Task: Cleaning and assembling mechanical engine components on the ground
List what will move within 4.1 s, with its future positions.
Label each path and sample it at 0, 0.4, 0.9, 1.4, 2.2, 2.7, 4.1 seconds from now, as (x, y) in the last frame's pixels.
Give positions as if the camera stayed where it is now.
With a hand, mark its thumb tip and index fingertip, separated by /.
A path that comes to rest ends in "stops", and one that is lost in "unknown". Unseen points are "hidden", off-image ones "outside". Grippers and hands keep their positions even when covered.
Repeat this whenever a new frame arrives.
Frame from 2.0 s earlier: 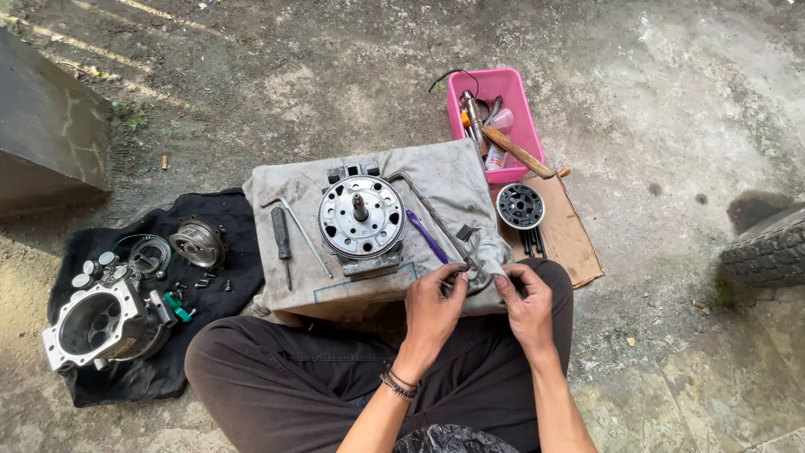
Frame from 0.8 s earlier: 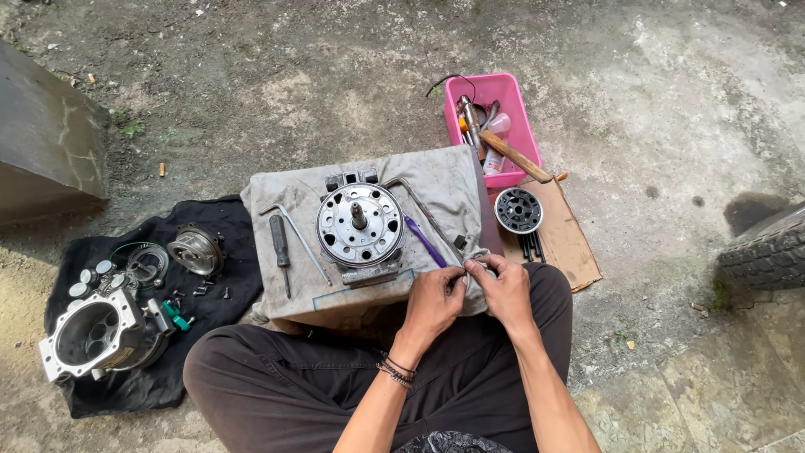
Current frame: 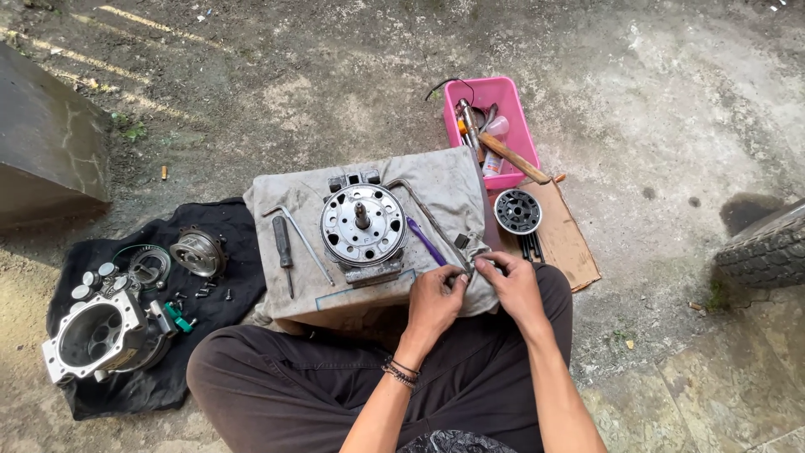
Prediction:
small star-shaped metal valve plate: (464, 274) (462, 271) (458, 272) (458, 266) (456, 270) (447, 275) (463, 284)
right hand: (475, 261)/(474, 261) (474, 262)/(476, 262) (468, 266)/(474, 266) (478, 269)/(478, 256) (464, 276)/(471, 256) (486, 259)/(491, 249) (470, 304)/(466, 271)

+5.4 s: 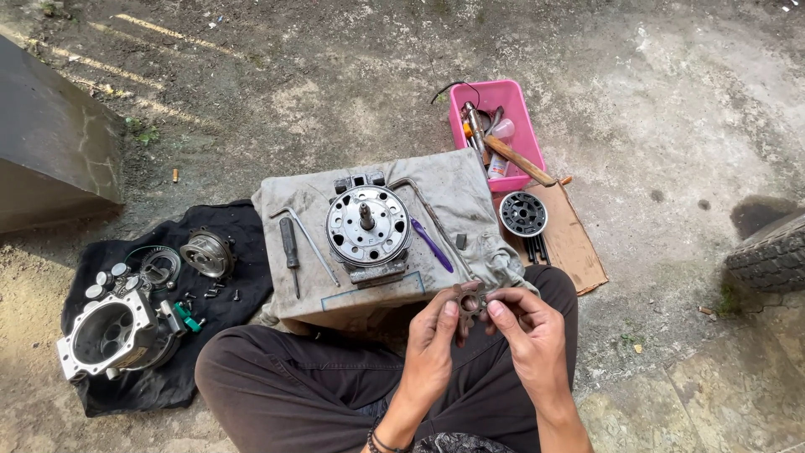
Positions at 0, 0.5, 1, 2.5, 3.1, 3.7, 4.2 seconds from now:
small star-shaped metal valve plate: (472, 305) (453, 306) (404, 289) (399, 285) (397, 246) (381, 223) (377, 226)
left hand: (455, 304)/(477, 286) (436, 322)/(442, 292) (395, 313)/(392, 271) (381, 294)/(384, 282) (370, 289)/(366, 259) (347, 286)/(346, 261) (345, 268)/(342, 245)
right hand: (491, 310)/(486, 301) (471, 312)/(469, 291) (423, 298)/(418, 279) (422, 294)/(416, 279) (419, 257)/(416, 233) (399, 227)/(395, 209) (395, 228)/(388, 217)

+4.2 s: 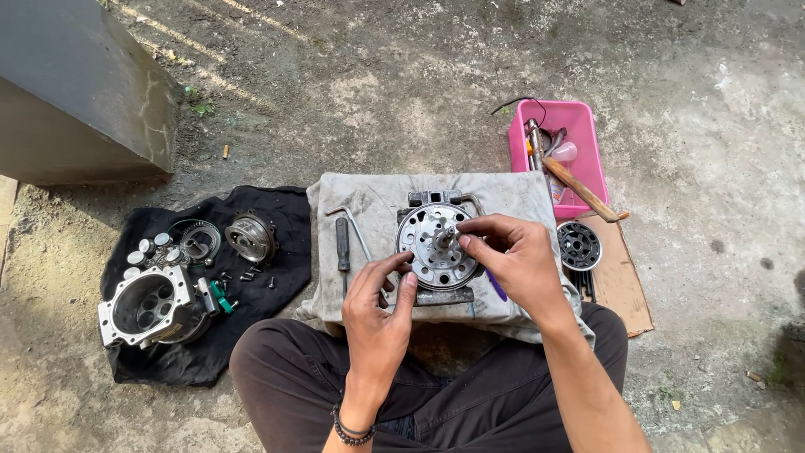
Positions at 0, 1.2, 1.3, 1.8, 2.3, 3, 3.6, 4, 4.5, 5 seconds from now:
small star-shaped metal valve plate: (445, 238) (442, 246) (442, 245) (441, 246) (441, 247) (437, 251) stops
left hand: (413, 280)/(413, 256) (433, 265)/(424, 238) (432, 265)/(425, 239) (432, 266)/(428, 239) (432, 266)/(426, 242) (432, 268)/(418, 242) (431, 269)/(424, 245) (431, 268)/(424, 246) (429, 266)/(420, 242) (420, 261)/(398, 209)
right hand: (464, 243)/(458, 231) (463, 244)/(456, 237) (462, 244)/(455, 236) (459, 244)/(453, 234) (458, 245)/(449, 237) (453, 253)/(445, 242) (452, 253)/(446, 245) (452, 254)/(450, 237) (453, 251)/(452, 230) (456, 235)/(457, 219)

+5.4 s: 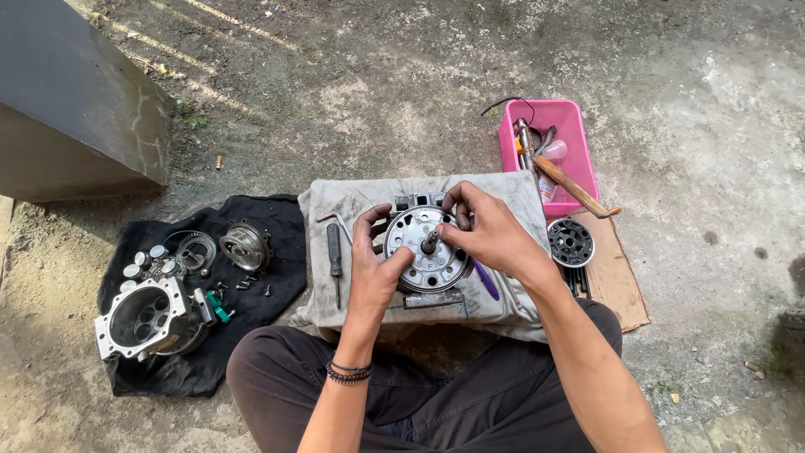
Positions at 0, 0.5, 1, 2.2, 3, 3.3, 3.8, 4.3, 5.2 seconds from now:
black perforated round gasket: (570, 242) (570, 242) (570, 242) (570, 242) (570, 242) (570, 242) (570, 242) (563, 232) (602, 229)
left hand: (408, 256)/(390, 207) (409, 256)/(394, 208) (406, 254)/(389, 211) (442, 284)/(390, 207) (443, 284)/(402, 211) (440, 284)/(400, 212) (371, 280)/(337, 237) (370, 283)/(348, 245) (373, 295)/(350, 259)
right hand: (443, 234)/(446, 213) (441, 237)/(444, 221) (486, 221)/(484, 210) (465, 257)/(464, 225) (467, 257)/(465, 225) (464, 260)/(465, 225) (630, 232)/(631, 222) (556, 250)/(568, 234) (575, 238)/(594, 241)

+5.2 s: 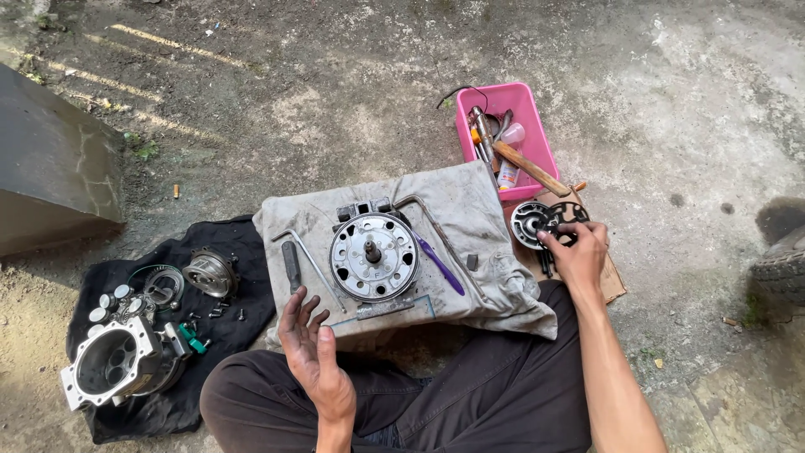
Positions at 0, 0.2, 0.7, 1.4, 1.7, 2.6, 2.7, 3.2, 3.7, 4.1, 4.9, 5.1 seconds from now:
black perforated round gasket: (566, 221) (584, 241) (488, 365) (449, 353) (444, 353) (407, 317) (405, 317) (387, 306) (370, 256) stops
left hand: (325, 329)/(298, 295) (350, 355)/(325, 320) (463, 351)/(459, 316) (416, 358)/(415, 332) (406, 358)/(410, 336) (367, 341)/(370, 312) (364, 340)/(367, 309) (356, 324)/(352, 291) (332, 263)/(330, 237) (334, 254)/(335, 229) (341, 265)/(343, 238) (340, 268)/(342, 239)
right hand: (541, 233)/(560, 234) (559, 254)/(581, 248) (548, 367)/(505, 324) (506, 351)/(498, 324) (498, 346)/(489, 324) (467, 308)/(460, 290) (466, 304)/(456, 287) (440, 296)/(435, 289) (426, 238)/(429, 240) (421, 238)/(423, 240) (422, 245)/(422, 237) (420, 247)/(420, 238)

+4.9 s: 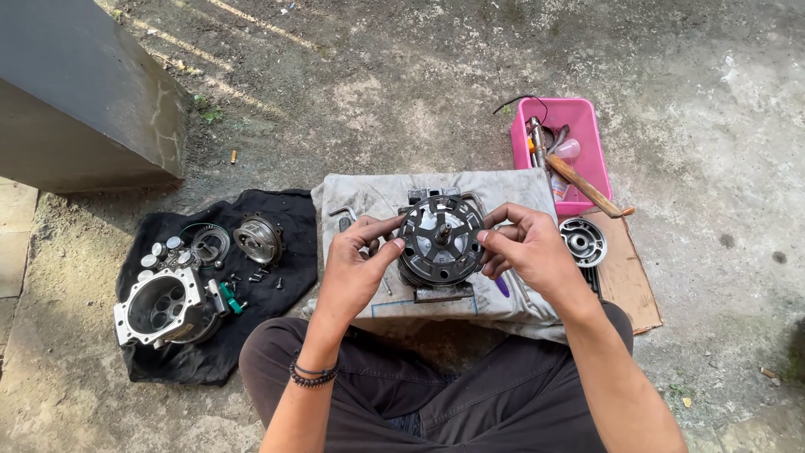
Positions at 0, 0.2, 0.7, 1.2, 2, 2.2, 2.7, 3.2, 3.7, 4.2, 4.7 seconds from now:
left hand: (402, 243)/(406, 217) (400, 246)/(405, 219) (405, 249)/(404, 218) (406, 251)/(407, 222) (406, 256)/(405, 223) (418, 272)/(403, 222) (429, 290)/(400, 219) (429, 289)/(400, 219) (425, 288)/(396, 219) (412, 277)/(382, 222) (384, 325)/(390, 318)
right hand: (482, 236)/(481, 229) (479, 238)/(479, 229) (479, 239)/(477, 231) (486, 242)/(486, 234) (484, 251)/(486, 238) (485, 251)/(486, 238) (481, 257)/(482, 232) (477, 256)/(480, 231) (523, 264)/(520, 256) (592, 279)/(591, 271) (583, 240)/(613, 238)

